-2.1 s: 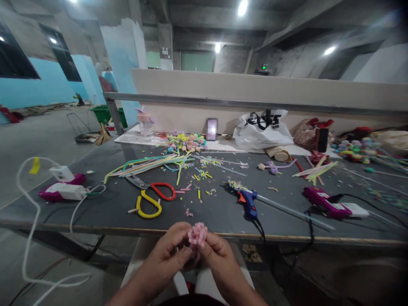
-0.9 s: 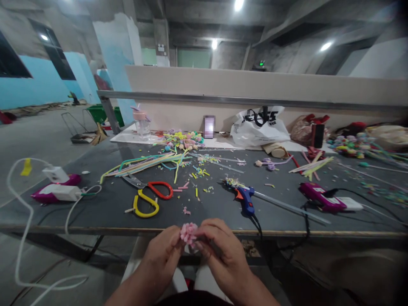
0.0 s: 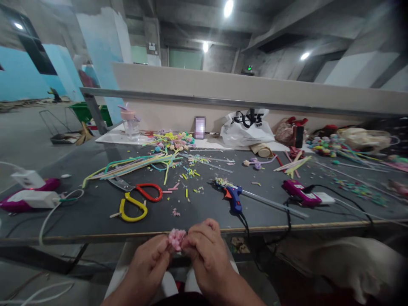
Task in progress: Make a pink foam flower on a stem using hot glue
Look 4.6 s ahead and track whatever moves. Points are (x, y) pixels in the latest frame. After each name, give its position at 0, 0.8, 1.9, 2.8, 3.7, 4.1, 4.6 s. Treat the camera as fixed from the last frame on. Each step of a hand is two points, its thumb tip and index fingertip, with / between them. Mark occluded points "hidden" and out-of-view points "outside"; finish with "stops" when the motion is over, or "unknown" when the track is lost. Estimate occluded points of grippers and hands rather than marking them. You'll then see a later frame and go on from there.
pink foam flower on a stem: (177, 239) (178, 244) hidden (170, 243) (174, 252) stops
left hand: (171, 248)/(177, 254) (163, 250)/(180, 242) unknown
right hand: (189, 243)/(184, 251) (195, 242)/(188, 245) (226, 148)/(224, 149) (190, 233)/(180, 231) (182, 247)/(181, 254) (190, 250)/(185, 259) (191, 254)/(183, 262)

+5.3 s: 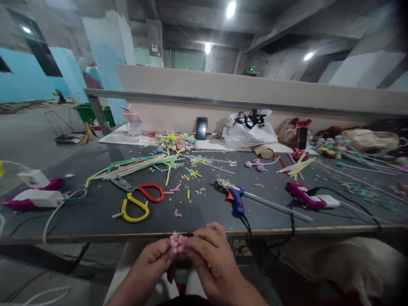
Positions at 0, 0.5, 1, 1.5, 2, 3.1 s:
pink foam flower on a stem: (177, 243) (178, 243) (181, 251) (180, 253) (168, 236) (178, 245)
left hand: (180, 249)/(173, 270) (180, 248)/(181, 259) (180, 257)/(177, 273) (177, 257)/(174, 276) (169, 243)/(168, 258) (177, 246)/(182, 264)
right hand: (196, 249)/(184, 245) (211, 250)/(203, 244) (199, 257)/(189, 255) (193, 255)/(186, 265) (201, 241)/(194, 237) (191, 251)/(186, 254)

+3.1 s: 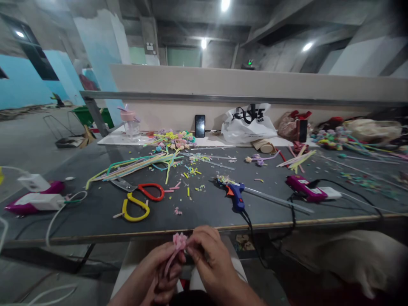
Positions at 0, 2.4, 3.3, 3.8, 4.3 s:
pink foam flower on a stem: (179, 242) (172, 234) (174, 244) (175, 252) (179, 269)
left hand: (178, 243)/(183, 260) (175, 240)/(177, 250) (175, 250)/(179, 263) (175, 256)/(179, 267) (177, 269)/(182, 281)
right hand: (193, 247)/(187, 251) (216, 260)/(214, 270) (184, 251)/(182, 252) (185, 256)/(184, 264) (194, 257)/(181, 267)

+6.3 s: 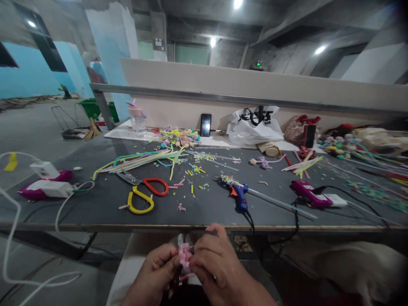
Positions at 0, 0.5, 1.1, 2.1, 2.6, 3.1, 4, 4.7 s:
pink foam flower on a stem: (185, 257) (183, 267) (182, 275) (169, 200) (177, 136) (169, 136) (176, 143) (176, 143)
left hand: (184, 255)/(181, 270) (182, 267)/(183, 273) (185, 276)/(184, 289) (168, 209)/(165, 212) (180, 143)/(178, 144) (170, 137)/(171, 144) (177, 143)/(178, 150) (174, 148)/(174, 155)
right hand: (197, 259)/(192, 272) (187, 254)/(184, 256) (188, 259)/(186, 267) (198, 216)/(198, 217) unknown

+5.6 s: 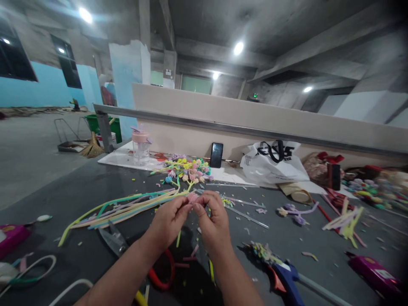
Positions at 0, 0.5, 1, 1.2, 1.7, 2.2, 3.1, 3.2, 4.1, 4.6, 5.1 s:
left hand: (191, 205)/(192, 212) (193, 205)/(190, 218) (192, 204)/(192, 214) (189, 206)/(190, 205) (193, 209)/(193, 199) (193, 207)/(194, 216) (186, 203)/(186, 213) (186, 203)/(184, 213) (188, 205)/(184, 218) (187, 206)/(187, 216) (183, 206)/(189, 206)
right hand: (196, 203)/(195, 207) (198, 203)/(196, 207) (207, 200)/(204, 198) (211, 200)/(207, 194) (200, 202)/(198, 199) (200, 202)/(198, 200) (201, 202)/(201, 196) (198, 205)/(195, 201) (196, 204)/(193, 202) (197, 203)/(194, 204) (196, 204)/(191, 203)

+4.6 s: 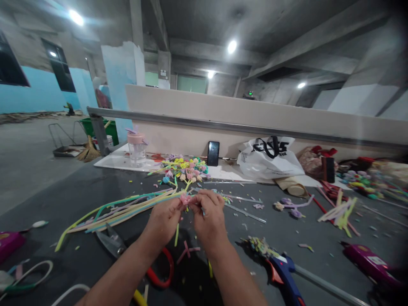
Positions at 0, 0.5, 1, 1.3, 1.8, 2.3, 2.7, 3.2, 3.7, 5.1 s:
left hand: (184, 205)/(184, 214) (179, 205)/(186, 205) (179, 206)/(185, 203) (180, 207)/(186, 206) (179, 206)/(184, 205) (186, 202)/(187, 213) (188, 198)/(187, 211) (187, 199)/(185, 212) (187, 201)/(184, 214) (186, 203)/(187, 209)

